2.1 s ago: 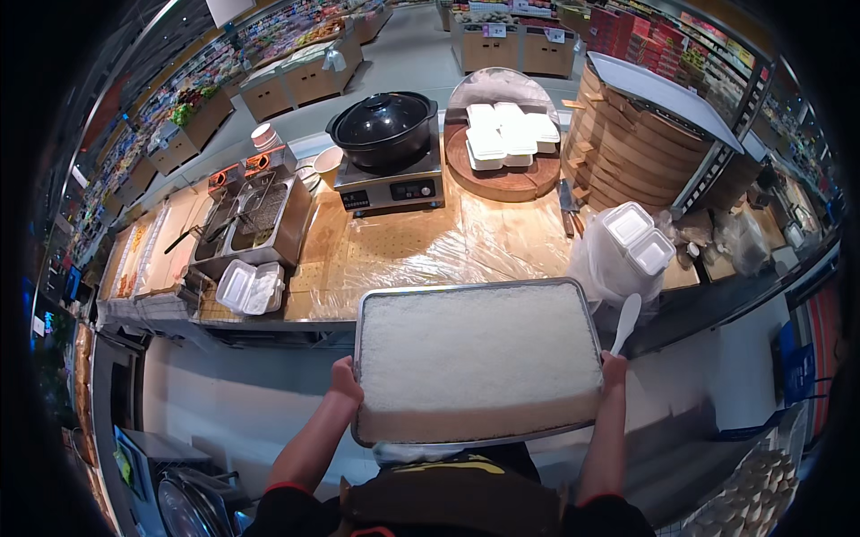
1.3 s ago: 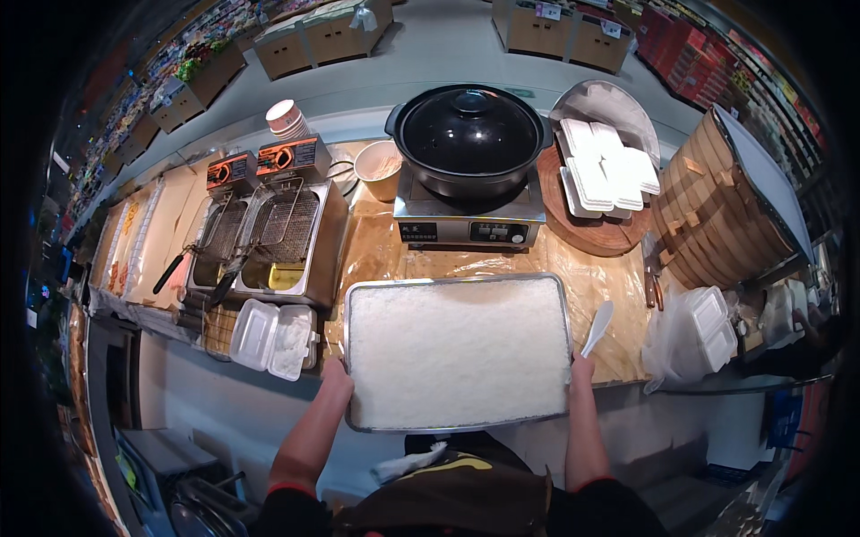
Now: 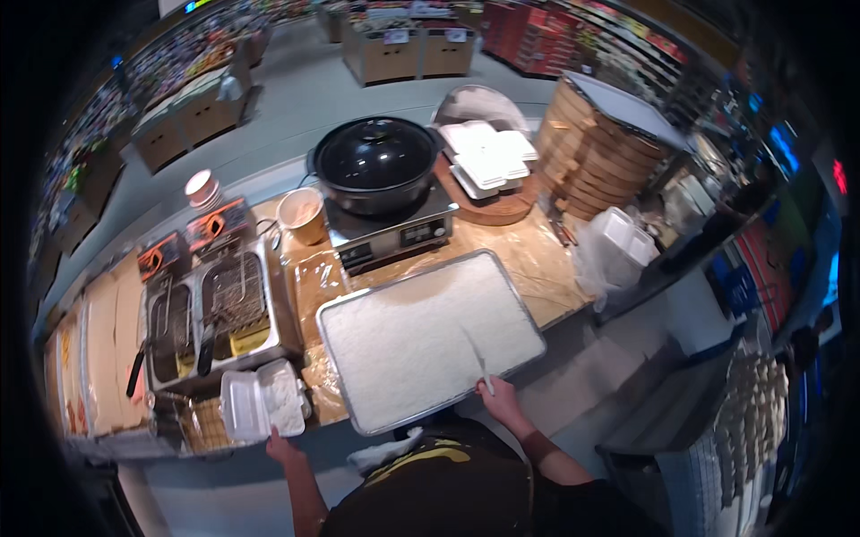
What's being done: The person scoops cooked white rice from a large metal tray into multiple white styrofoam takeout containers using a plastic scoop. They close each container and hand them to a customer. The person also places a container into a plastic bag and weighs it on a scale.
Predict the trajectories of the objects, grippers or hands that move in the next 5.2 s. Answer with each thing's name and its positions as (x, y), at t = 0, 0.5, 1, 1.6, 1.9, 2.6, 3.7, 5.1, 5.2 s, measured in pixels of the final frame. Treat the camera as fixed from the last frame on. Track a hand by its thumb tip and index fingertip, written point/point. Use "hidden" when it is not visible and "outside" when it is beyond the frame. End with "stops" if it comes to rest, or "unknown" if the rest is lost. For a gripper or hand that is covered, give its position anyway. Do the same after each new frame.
white plastic rice scoop: (477, 356) (459, 370) (452, 366) (484, 311) (520, 302) (537, 352) (528, 335) (530, 313) (527, 312)
white styrofoam takeout container: (263, 401) hidden hidden (267, 405) (258, 406) (315, 411) (398, 328) (330, 361) (325, 361)
left hand: (274, 423)/(277, 425) (323, 364)/(334, 360) (311, 374)/(323, 369) (264, 413)/(276, 399) (256, 427)/(263, 408) (296, 444)/(312, 419) (356, 373)/(369, 351) (301, 392)/(318, 377) (298, 392)/(316, 377)
right hand: (481, 384)/(481, 385) (471, 402)/(472, 402) (468, 395)/(471, 395) (472, 358)/(472, 350) (487, 336)/(488, 337) (559, 369)/(552, 358) (547, 349)/(539, 340) (546, 322)/(545, 320) (541, 316)/(546, 318)

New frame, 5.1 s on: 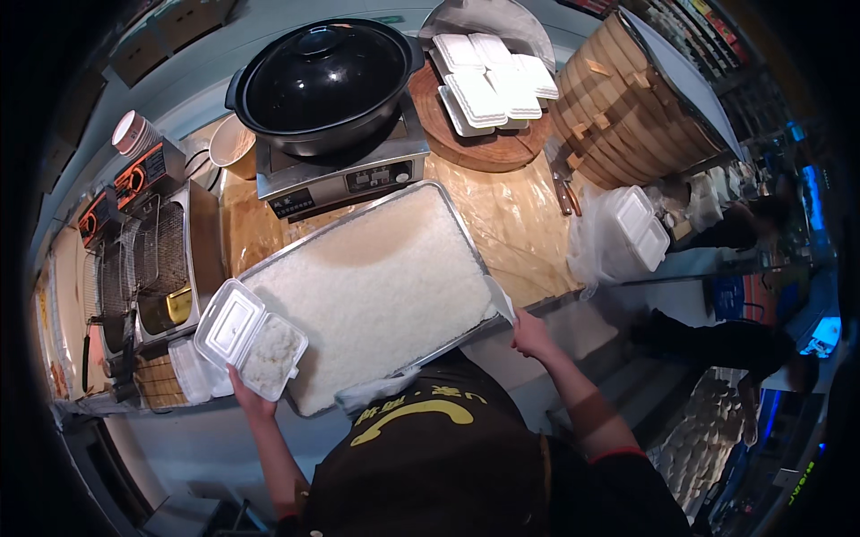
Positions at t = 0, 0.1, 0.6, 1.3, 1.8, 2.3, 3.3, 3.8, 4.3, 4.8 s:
white plastic rice scoop: (501, 301) (499, 296) (469, 279) (488, 298) (468, 253) (423, 270) (403, 295) (459, 224) (420, 254) (424, 216)
right hand: (517, 318)/(517, 312) (514, 308)/(519, 309) (472, 295)/(477, 298) (504, 320)/(501, 324) (474, 267)/(476, 275) (447, 301)/(447, 289) (437, 330)/(430, 306) (473, 241)/(475, 245) (446, 288)/(445, 271) (448, 227)/(449, 224)

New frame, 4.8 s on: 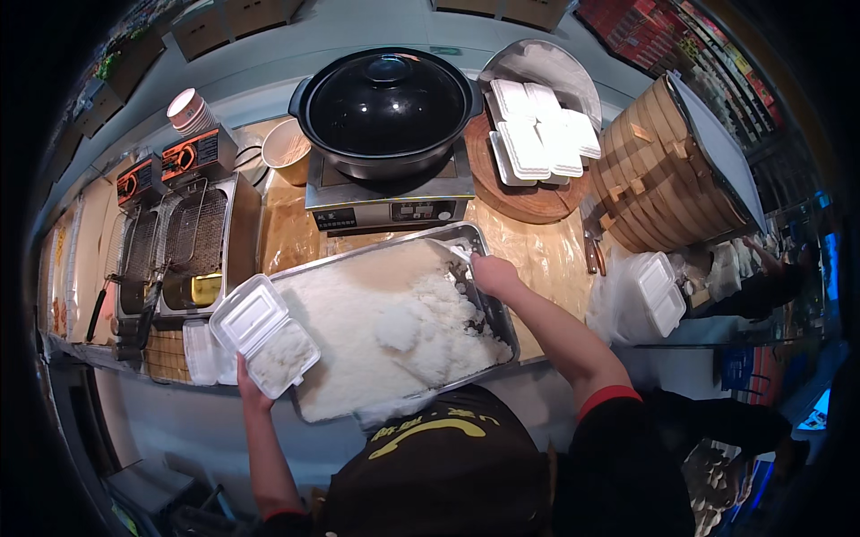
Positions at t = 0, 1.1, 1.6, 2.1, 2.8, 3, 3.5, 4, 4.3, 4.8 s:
white plastic rice scoop: (457, 254) (475, 268) (471, 284) (490, 284) (498, 322) (467, 341) (510, 351) (494, 361) (454, 362) (455, 366)
right hand: (478, 269)/(479, 265) (506, 297)/(509, 290) (494, 312)/(497, 308) (509, 314)/(512, 311) (507, 365)/(514, 356) (467, 379)/(475, 370) (521, 391)/(525, 384) (481, 410)/(480, 408) (430, 397)/(436, 391) (438, 404)/(450, 395)

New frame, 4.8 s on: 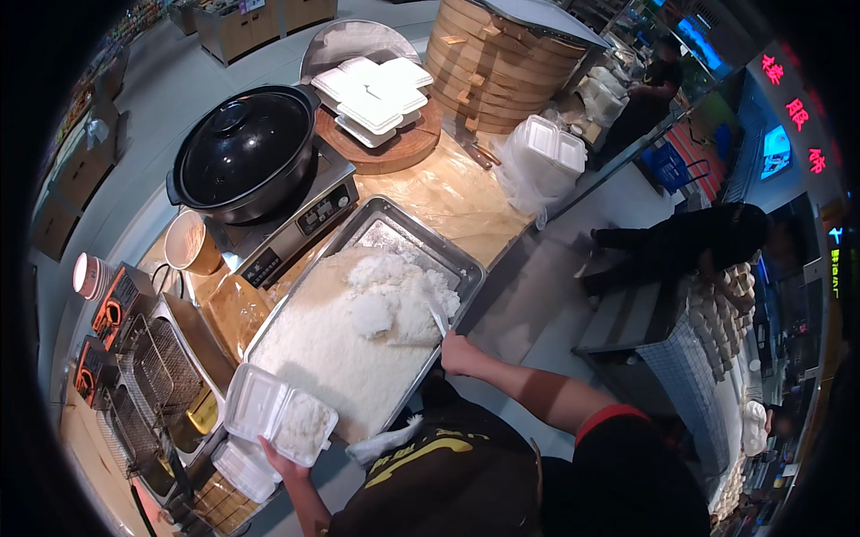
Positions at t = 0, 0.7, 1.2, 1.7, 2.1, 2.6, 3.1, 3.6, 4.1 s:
white plastic rice scoop: (438, 313) (422, 297) (413, 304) (406, 310) (436, 337) (418, 322) (371, 305) (383, 280) (390, 257)
white styrofoam takeout container: (282, 415) (281, 413) (279, 413) (282, 411) (284, 410) (284, 416) (289, 424) (291, 436) (299, 437)
right hand: (450, 351)/(454, 338) (442, 318)/(446, 306) (434, 329)/(434, 316) (423, 332)/(425, 318) (461, 363)/(464, 349) (450, 349)/(449, 337) (395, 326)/(397, 311) (402, 296)/(405, 288) (421, 266)/(418, 260)

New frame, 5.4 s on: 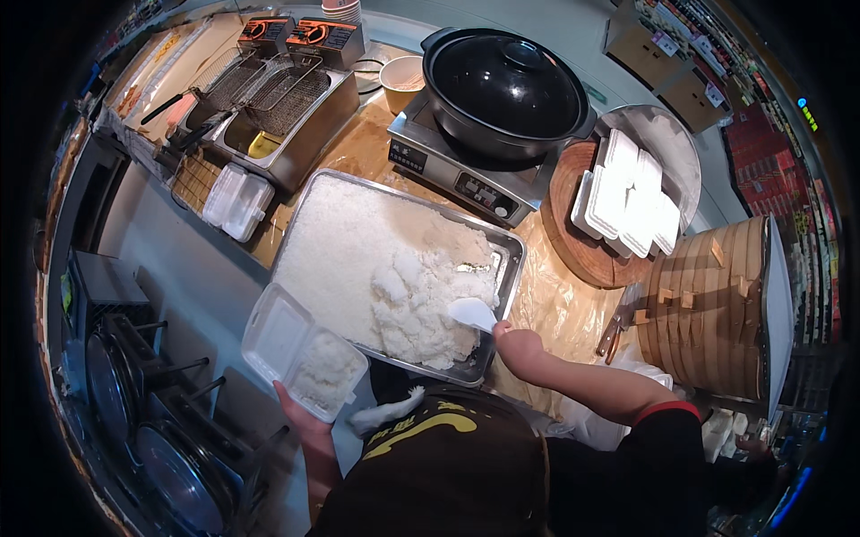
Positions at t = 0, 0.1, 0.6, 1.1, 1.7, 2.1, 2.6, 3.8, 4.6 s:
white plastic rice scoop: (476, 315) (466, 304) (463, 320) (510, 274) (484, 297) (492, 299) (491, 333) (456, 319) (428, 273)
white styrofoam takeout container: (305, 353) (316, 360) (324, 385) (335, 365) (332, 345) (339, 293) (349, 252) (358, 226) (379, 236)
left hand: (274, 380)/(301, 351) (286, 389)/(312, 360) (301, 419)/(321, 387) (305, 396)/(334, 365) (302, 376)/(332, 345) (306, 319)/(338, 294) (310, 254)/(346, 246) (324, 221)/(360, 223) (343, 245)/(384, 246)
right hand: (510, 344)/(508, 326) (492, 329)/(491, 312) (496, 338)/(495, 324) (540, 287)/(549, 286) (496, 303)/(502, 310) (508, 315)/(511, 323) (497, 348)/(498, 357) (456, 327)/(455, 334) (434, 343)/(448, 322)

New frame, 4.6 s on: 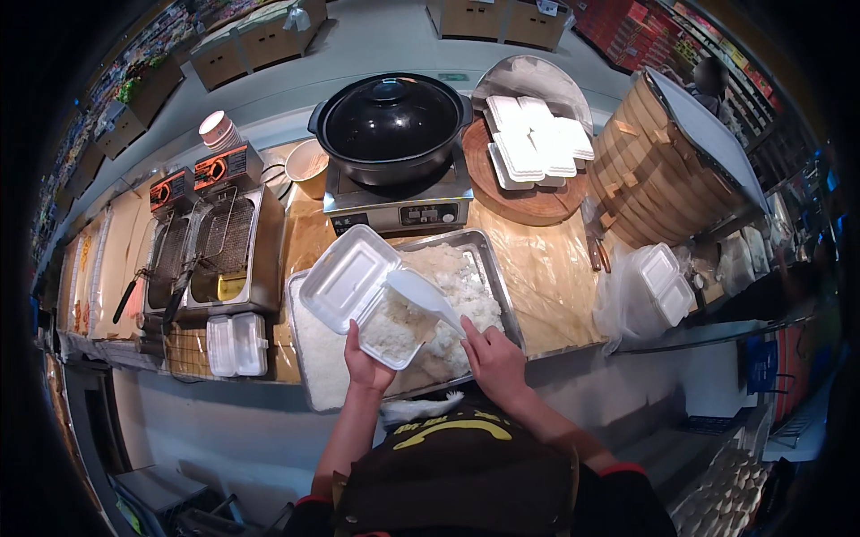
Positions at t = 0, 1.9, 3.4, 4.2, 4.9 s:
white plastic rice scoop: (426, 297) (420, 289) (452, 322) (433, 329) (484, 299)
white styrofoam takeout container: (371, 297) (395, 286) (390, 287) (396, 293) (369, 306)
left hand: (349, 321)/(379, 302) (355, 293)/(395, 287) (345, 297)/(393, 286) (345, 305)/(383, 294) (332, 350)/(368, 310)
right hand: (466, 343)/(466, 321) (487, 332)/(472, 311) (519, 355)/(504, 341) (497, 365)/(485, 346) (504, 327)/(504, 316)

